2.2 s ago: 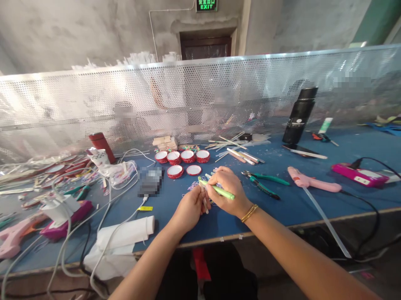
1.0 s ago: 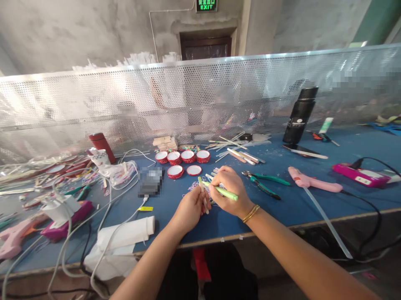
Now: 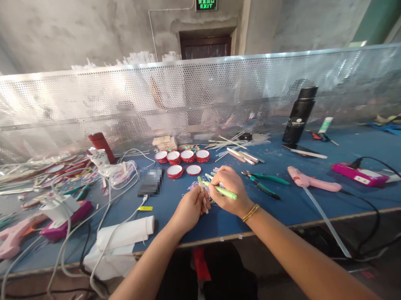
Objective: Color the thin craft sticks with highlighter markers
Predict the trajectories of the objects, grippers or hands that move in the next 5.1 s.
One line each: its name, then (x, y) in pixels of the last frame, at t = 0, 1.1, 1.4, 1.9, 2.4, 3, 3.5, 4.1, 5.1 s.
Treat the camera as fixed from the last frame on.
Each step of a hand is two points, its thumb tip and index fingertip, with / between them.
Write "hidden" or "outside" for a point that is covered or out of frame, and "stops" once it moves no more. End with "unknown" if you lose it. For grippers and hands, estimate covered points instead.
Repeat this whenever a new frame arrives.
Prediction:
green highlighter marker: (222, 191) (222, 190) (222, 191) (222, 192) (220, 183) (219, 190) (235, 172) (214, 168) (219, 162)
thin wooden craft stick with green tip: (202, 189) (202, 189) (202, 189) (202, 189) (202, 190) (202, 190) (201, 188) (194, 183) (188, 183)
left hand: (206, 190)/(207, 201) (206, 189)/(208, 201) (206, 189)/(207, 202) (206, 190)/(207, 201) (204, 191)/(207, 201) (205, 190)/(208, 203) (207, 189)/(208, 201) (199, 185)/(202, 194) (203, 179)/(201, 181)
right hand: (211, 185)/(216, 191) (211, 184)/(217, 191) (211, 185)/(214, 192) (211, 184)/(215, 191) (214, 179)/(212, 175) (210, 183)/(212, 189) (222, 169)/(217, 167) (220, 171)/(214, 168) (208, 174)/(207, 165)

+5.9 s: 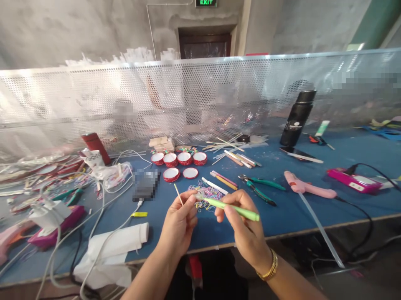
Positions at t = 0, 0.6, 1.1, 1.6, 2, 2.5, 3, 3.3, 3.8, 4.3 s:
green highlighter marker: (232, 209) (235, 205) (245, 208) (239, 209) (224, 204) (233, 169) (232, 176) stops
thin wooden craft stick with green tip: (179, 195) (182, 195) (190, 198) (189, 197) (183, 193) (190, 189) (189, 194) (189, 194) (186, 204) (136, 197)
white marker: hidden hidden hidden hidden hidden (231, 154) (229, 154) (234, 139) (220, 196) (293, 177)
clear cap of green marker: (200, 196) (206, 202) (216, 203) (213, 203) (207, 199) (224, 166) (222, 171) stops
clear cap of white marker: hidden hidden hidden hidden hidden hidden hidden (231, 149) (199, 203) (155, 190)
left hand: (198, 195)/(196, 194) (205, 199)/(201, 199) (212, 200)/(210, 200) (210, 200)/(209, 201) (203, 196)/(200, 193) (202, 191)/(205, 197) (197, 194)/(204, 203) (198, 194)/(203, 203) (205, 205)/(204, 198) (162, 193)/(164, 197)
right hand: (226, 205)/(225, 207) (229, 203)/(227, 205) (240, 206)/(236, 207) (234, 207)/(232, 207) (217, 207)/(217, 205) (235, 166)/(238, 172) (229, 155)/(233, 152) (229, 141)/(230, 144) (211, 194)/(215, 200) (269, 173)/(275, 183)

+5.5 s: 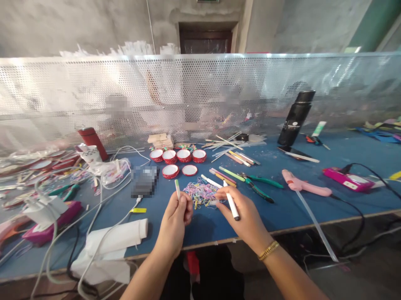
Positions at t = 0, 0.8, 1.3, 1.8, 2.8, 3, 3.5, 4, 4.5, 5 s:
thin wooden craft stick with green tip: (179, 192) (196, 193) (206, 199) stops
white marker: (231, 201) (239, 206) (231, 210) stops
clear cap of white marker: (213, 203) (221, 207) hidden hidden hidden hidden hidden hidden hidden hidden
left hand: (189, 193)/(190, 201) (200, 192)/(206, 198) (215, 198)/(212, 215) stops
right hand: (217, 202)/(218, 194) (229, 196)/(230, 196) (220, 202)/(222, 207) (218, 201)/(219, 207) (218, 199)/(219, 204) stops

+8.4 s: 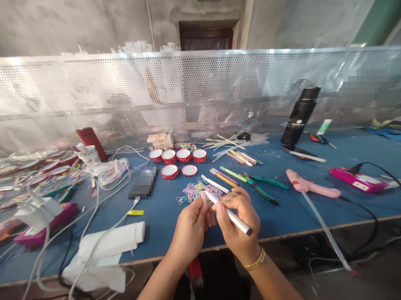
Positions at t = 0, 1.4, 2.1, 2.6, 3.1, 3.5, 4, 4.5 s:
white marker: (229, 212) (232, 213) (234, 202) (229, 214) (226, 213) stops
left hand: (210, 200)/(209, 219) (206, 202)/(212, 218) (208, 197)/(213, 211) (211, 201)/(211, 220) stops
right hand: (220, 204)/(220, 210) (222, 206)/(221, 203) (225, 192)/(225, 197) (221, 205)/(221, 212) (218, 204)/(218, 211) stops

